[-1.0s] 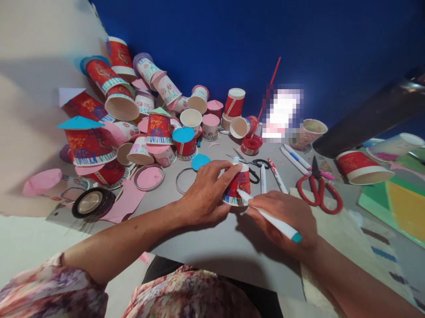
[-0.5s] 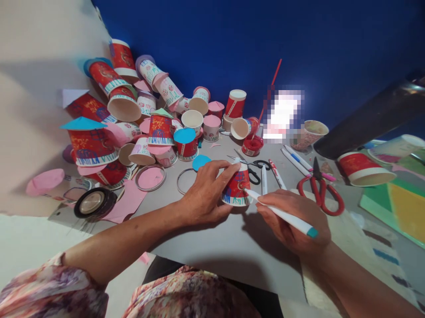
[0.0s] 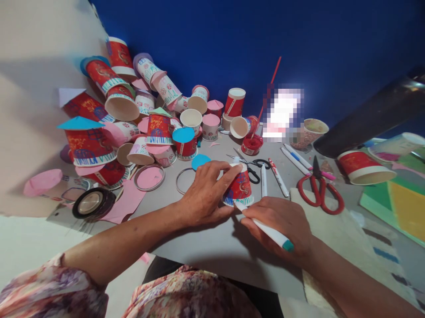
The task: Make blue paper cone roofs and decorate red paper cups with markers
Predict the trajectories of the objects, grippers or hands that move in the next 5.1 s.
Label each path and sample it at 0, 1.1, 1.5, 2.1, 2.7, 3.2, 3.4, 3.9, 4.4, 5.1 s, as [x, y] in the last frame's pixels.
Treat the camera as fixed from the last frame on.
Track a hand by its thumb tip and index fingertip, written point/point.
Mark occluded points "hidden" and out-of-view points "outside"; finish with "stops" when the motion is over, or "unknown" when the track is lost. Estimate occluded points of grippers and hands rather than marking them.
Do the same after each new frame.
red paper cup with teal-striped rim: [239, 186] [239, 186] [237, 186] [236, 182] [232, 175] [227, 172] [227, 169] [229, 168] [235, 176] [219, 158]
white marker with teal end: [267, 230] [277, 229] [280, 221] [295, 199] [264, 197] [252, 185] stops
left hand: [235, 204]/[242, 168] [240, 206]/[244, 167] [238, 205]/[243, 168] [224, 196]/[238, 163] [220, 191]/[225, 151] [214, 186]/[221, 151] [214, 184]/[219, 150] [217, 186]/[218, 146] [231, 199]/[234, 158] [216, 175]/[207, 137]
right hand: [244, 219]/[245, 217] [249, 213]/[250, 214] [256, 209]/[256, 211] [274, 193]/[270, 199] [263, 196]/[250, 183] [259, 194]/[248, 193] [262, 188]/[253, 187] [284, 171]/[276, 169] [281, 172]/[273, 171] [255, 196]/[239, 190]

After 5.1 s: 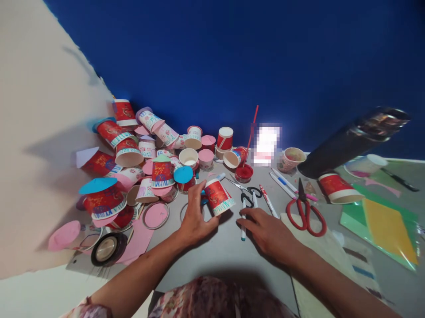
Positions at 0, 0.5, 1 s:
red paper cup with teal-striped rim: [218, 198] [223, 201] [227, 207]
left hand: [218, 212]/[207, 182] [218, 219]/[215, 186] [227, 229]/[221, 190]
right hand: [253, 226]/[239, 221] [257, 223]/[249, 224] [242, 241]/[247, 190]

